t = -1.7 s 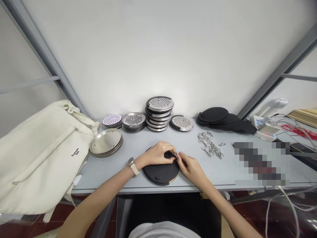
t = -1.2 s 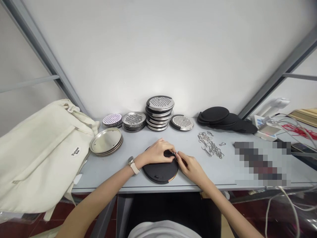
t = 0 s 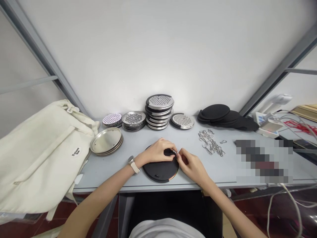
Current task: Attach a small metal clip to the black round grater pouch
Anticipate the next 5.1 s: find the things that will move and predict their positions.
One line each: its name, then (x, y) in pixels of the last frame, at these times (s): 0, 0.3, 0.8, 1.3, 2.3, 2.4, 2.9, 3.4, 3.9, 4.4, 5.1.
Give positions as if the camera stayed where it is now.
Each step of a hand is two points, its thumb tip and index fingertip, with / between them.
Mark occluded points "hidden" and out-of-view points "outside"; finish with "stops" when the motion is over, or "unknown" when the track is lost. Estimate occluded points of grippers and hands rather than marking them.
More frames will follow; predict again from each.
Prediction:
left hand: (174, 156)/(176, 155) (174, 156)/(177, 154) (175, 156)/(177, 154) (175, 157)/(177, 152) (173, 155)/(176, 155) (174, 155)/(177, 155) (175, 150)/(175, 151) (173, 149)/(174, 151) (174, 154)/(176, 150) stops
right hand: (178, 156)/(182, 161) (182, 158)/(182, 160) (177, 157)/(177, 154) (178, 156)/(175, 152) (179, 156)/(179, 158) (179, 156)/(178, 157) (180, 154)/(179, 154) (180, 154)/(178, 152) (179, 156)/(177, 153) stops

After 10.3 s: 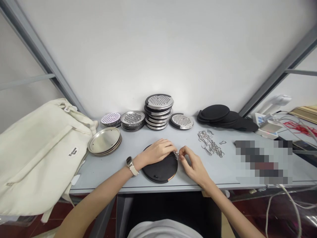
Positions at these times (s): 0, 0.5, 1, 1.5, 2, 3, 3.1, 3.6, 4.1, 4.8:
left hand: (172, 151)/(176, 153) (172, 150)/(173, 153) (173, 157)/(174, 153) (173, 155)/(173, 154) (174, 157)/(174, 157) stops
right hand: (181, 156)/(181, 158) (178, 156)/(179, 160) (178, 156)/(179, 161) (177, 156)/(179, 162) (177, 158)/(180, 164) (177, 159)/(181, 165) stops

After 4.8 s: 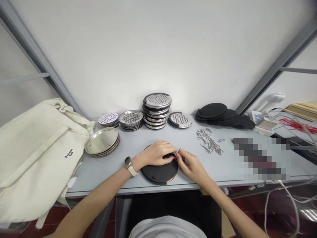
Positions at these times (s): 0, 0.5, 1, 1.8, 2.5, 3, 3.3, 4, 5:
left hand: (174, 157)/(173, 157) (173, 157)/(171, 158) (174, 157)/(175, 157) (175, 157)/(176, 155) (173, 154)/(177, 148) (173, 153)/(177, 147) (173, 154)/(179, 150) stops

